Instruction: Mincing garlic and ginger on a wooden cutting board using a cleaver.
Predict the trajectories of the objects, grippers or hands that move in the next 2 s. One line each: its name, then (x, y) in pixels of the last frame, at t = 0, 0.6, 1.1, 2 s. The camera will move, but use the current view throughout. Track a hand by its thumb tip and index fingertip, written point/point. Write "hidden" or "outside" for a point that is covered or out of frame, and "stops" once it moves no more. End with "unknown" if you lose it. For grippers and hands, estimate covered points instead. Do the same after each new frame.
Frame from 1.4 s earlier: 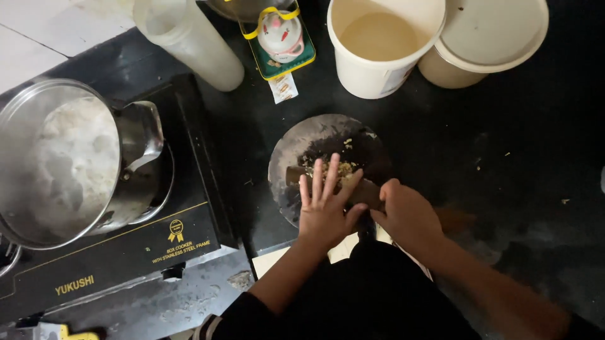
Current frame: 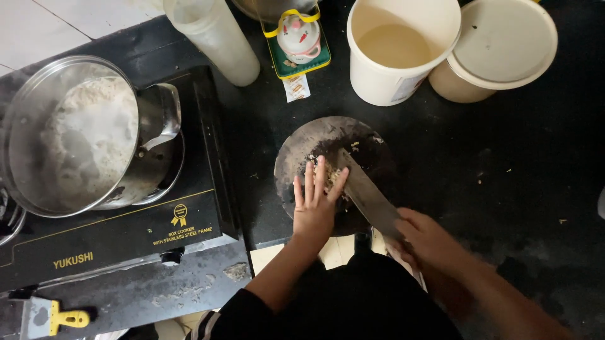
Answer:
steel cleaver: (372, 198) (356, 213) (357, 209) (374, 194)
minced garlic and ginger: (331, 178) (344, 177) (341, 176) (339, 172)
left hand: (328, 196)/(347, 170) (299, 197)/(324, 169) (277, 189)/(317, 171) (323, 176)/(320, 166)
right hand: (397, 224)/(386, 223) (385, 242)/(372, 218) (388, 231)/(376, 211) (423, 228)/(412, 206)

